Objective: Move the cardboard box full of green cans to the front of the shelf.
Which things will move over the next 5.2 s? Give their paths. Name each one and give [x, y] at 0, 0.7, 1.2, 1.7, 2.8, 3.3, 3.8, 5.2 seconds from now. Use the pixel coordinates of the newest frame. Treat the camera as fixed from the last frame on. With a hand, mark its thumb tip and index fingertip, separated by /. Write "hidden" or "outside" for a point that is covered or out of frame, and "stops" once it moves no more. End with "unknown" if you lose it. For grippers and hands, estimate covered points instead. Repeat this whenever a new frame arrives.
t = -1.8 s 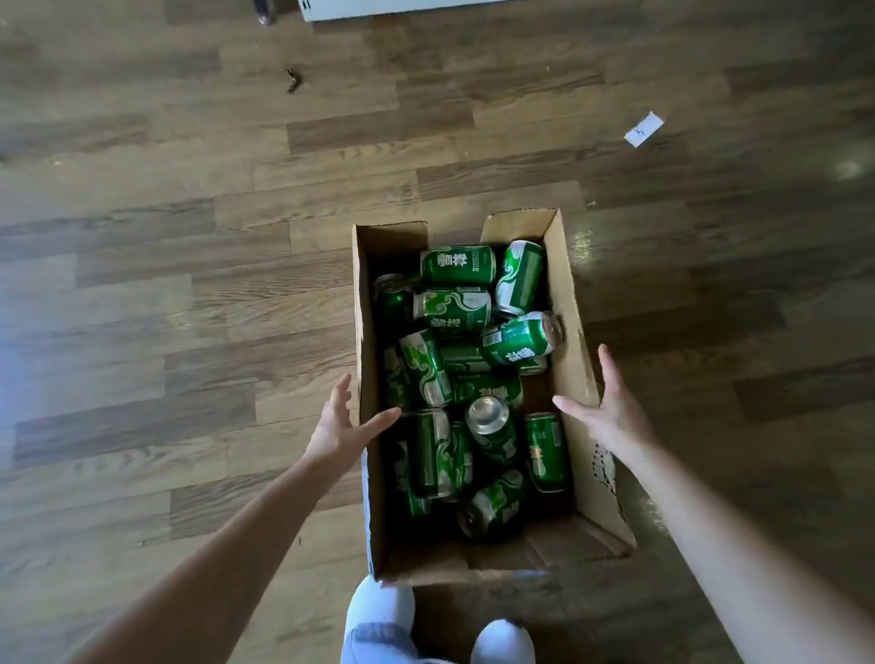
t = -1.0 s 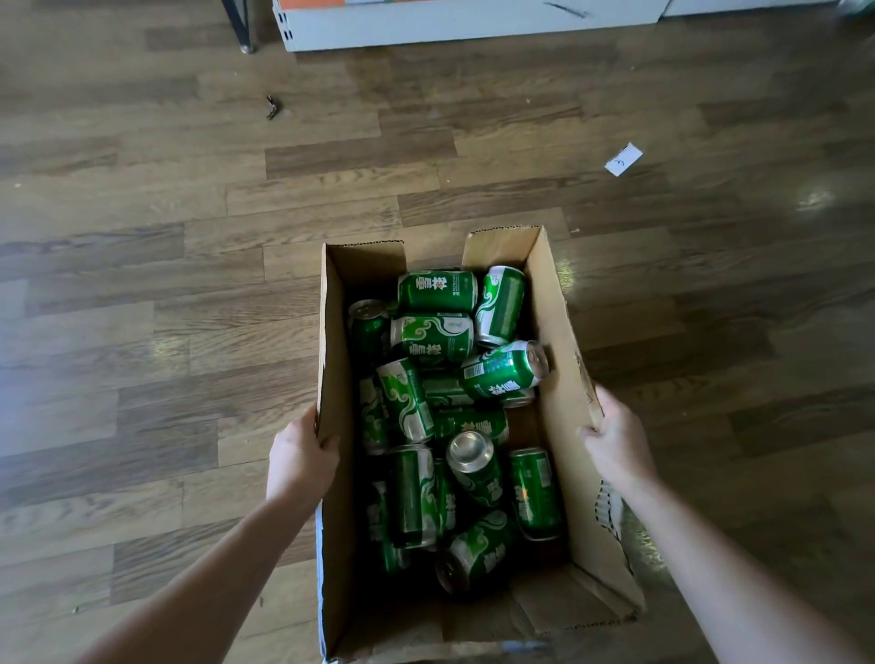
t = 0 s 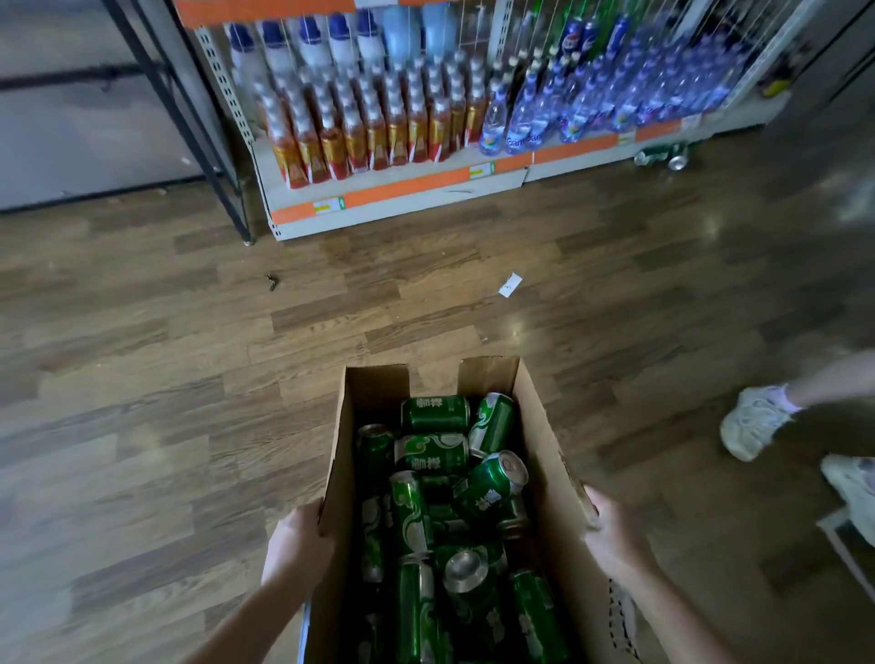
open cardboard box: [454, 534] [630, 330] [742, 164] [842, 47] [849, 38] [796, 79] [726, 164] [639, 211]
left hand: [324, 537]/[343, 520] [487, 274]/[493, 265] [633, 81]/[630, 87] outside outside [762, 47]/[752, 51] [707, 140]/[694, 141] [619, 195]/[611, 194]
right hand: [593, 539]/[586, 489] [804, 305]/[787, 270] outside outside outside [866, 28]/[840, 27] [775, 129]/[754, 125] [677, 185]/[680, 186]

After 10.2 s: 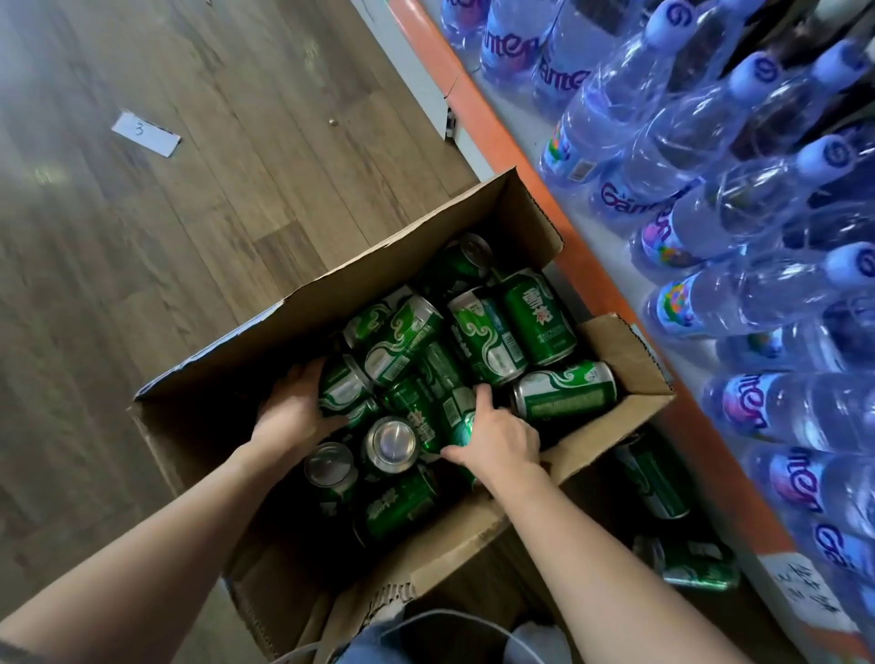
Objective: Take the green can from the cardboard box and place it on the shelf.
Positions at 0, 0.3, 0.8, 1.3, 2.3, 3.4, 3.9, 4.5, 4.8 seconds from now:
green beer can: [332, 389] [332, 401] [297, 385] hidden hidden hidden hidden hidden hidden
green beer can: [468, 430] [465, 422] [666, 373] hidden hidden hidden hidden hidden hidden
left hand: [349, 420]/[323, 353] [345, 442]/[328, 365] [304, 494]/[304, 284] unknown
right hand: [444, 444]/[484, 378] [450, 451]/[485, 372] [640, 479]/[667, 271] unknown

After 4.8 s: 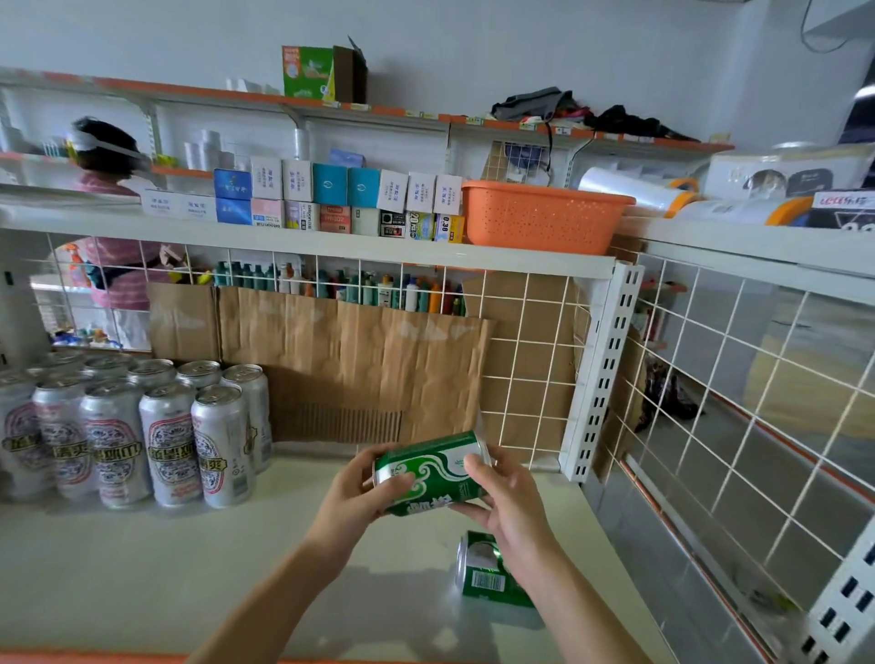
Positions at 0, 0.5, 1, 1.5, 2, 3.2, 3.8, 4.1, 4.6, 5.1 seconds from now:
green beer can: [431, 474] [432, 475] [450, 495] [451, 493] [433, 494] [326, 523] [325, 508] [325, 478] [321, 454] [313, 443]
left hand: [423, 496]/[409, 453] [429, 486]/[412, 439] [445, 491]/[453, 431] [435, 452]/[430, 408] [440, 454]/[445, 428] [322, 521]/[342, 466] [331, 509]/[340, 462] [331, 476]/[340, 439] [326, 444]/[329, 409] [317, 428]/[327, 395]
right hand: [460, 467]/[460, 446] [443, 508]/[458, 433] [442, 535]/[450, 468] [450, 527]/[440, 486] [442, 522]/[425, 487] [370, 604]/[383, 538] [365, 601]/[381, 533] [366, 599]/[382, 534] [362, 579]/[378, 522] [362, 574]/[377, 521]

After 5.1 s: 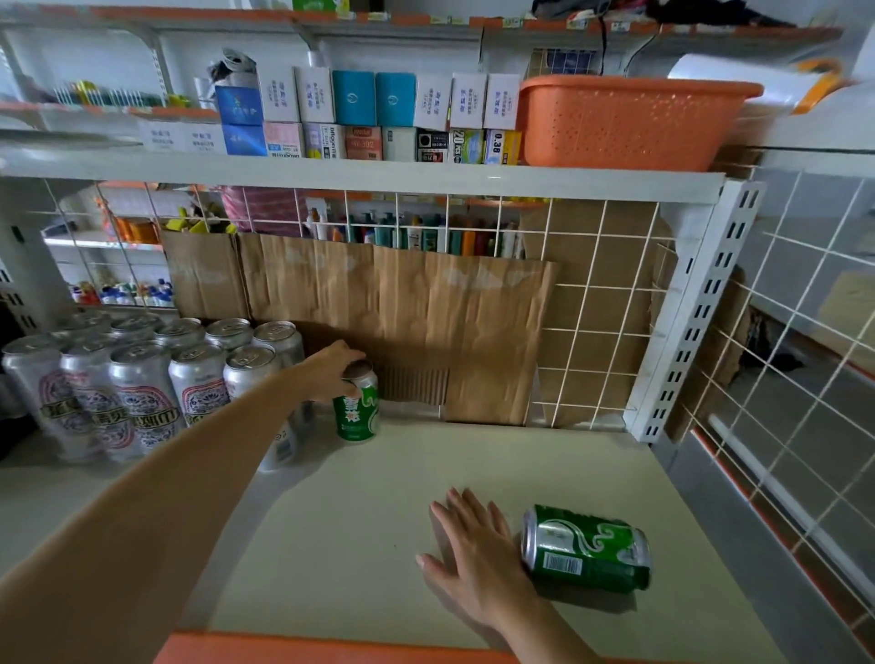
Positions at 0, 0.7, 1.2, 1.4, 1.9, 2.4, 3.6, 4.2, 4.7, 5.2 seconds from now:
green beer can: [585, 550] [585, 550] [585, 550] [585, 550] [585, 550] [588, 555] [532, 547] [517, 501] [557, 497] [539, 511]
left hand: [358, 388]/[366, 352] [352, 390]/[365, 352] [378, 437]/[378, 381] [392, 499]/[383, 440] [447, 536]/[422, 486] [441, 544]/[424, 487] [524, 496]/[520, 446] [484, 469]/[471, 445] [547, 524]/[517, 445] [548, 543]/[517, 448]
right hand: [421, 556]/[429, 488] [423, 557]/[429, 486] [424, 558]/[429, 489] [413, 552]/[429, 489] [482, 523]/[496, 468] [560, 561]/[566, 473] [538, 483]/[499, 496] [567, 524]/[533, 468] [564, 469]/[545, 415] [530, 465]/[511, 420]

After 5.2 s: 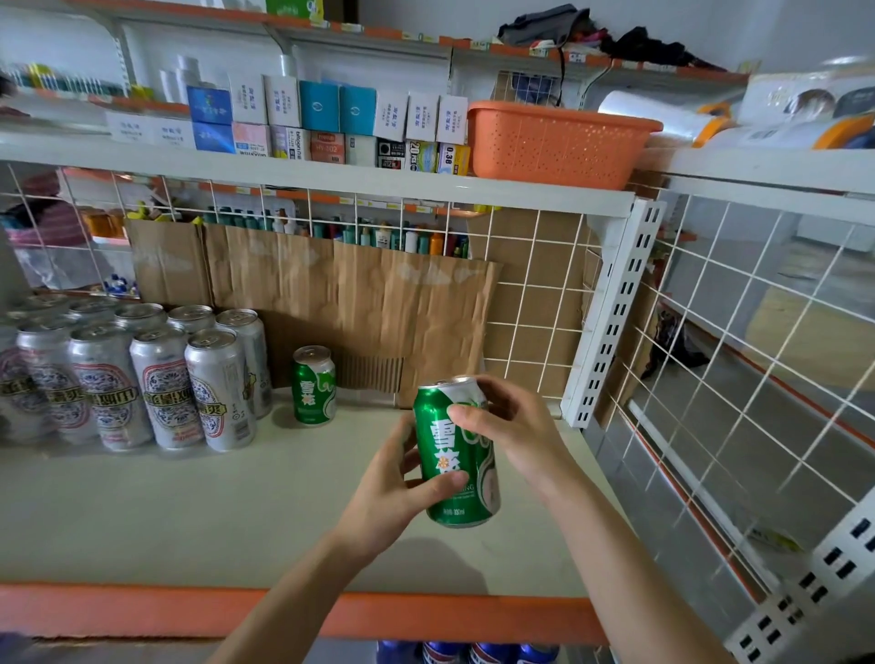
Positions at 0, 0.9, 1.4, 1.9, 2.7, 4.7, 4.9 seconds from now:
green beer can: [457, 453] [379, 456] [374, 457] [370, 439] [354, 393] [329, 422] [329, 422]
left hand: [465, 482]/[449, 414] [382, 490]/[375, 417] [383, 443]/[373, 378] [381, 428]/[396, 395] [364, 379]/[371, 351] outside outside
right hand: [452, 419]/[445, 389] [423, 532]/[438, 469] [425, 530]/[439, 475] [424, 530]/[439, 475] [424, 527]/[439, 475] outside outside

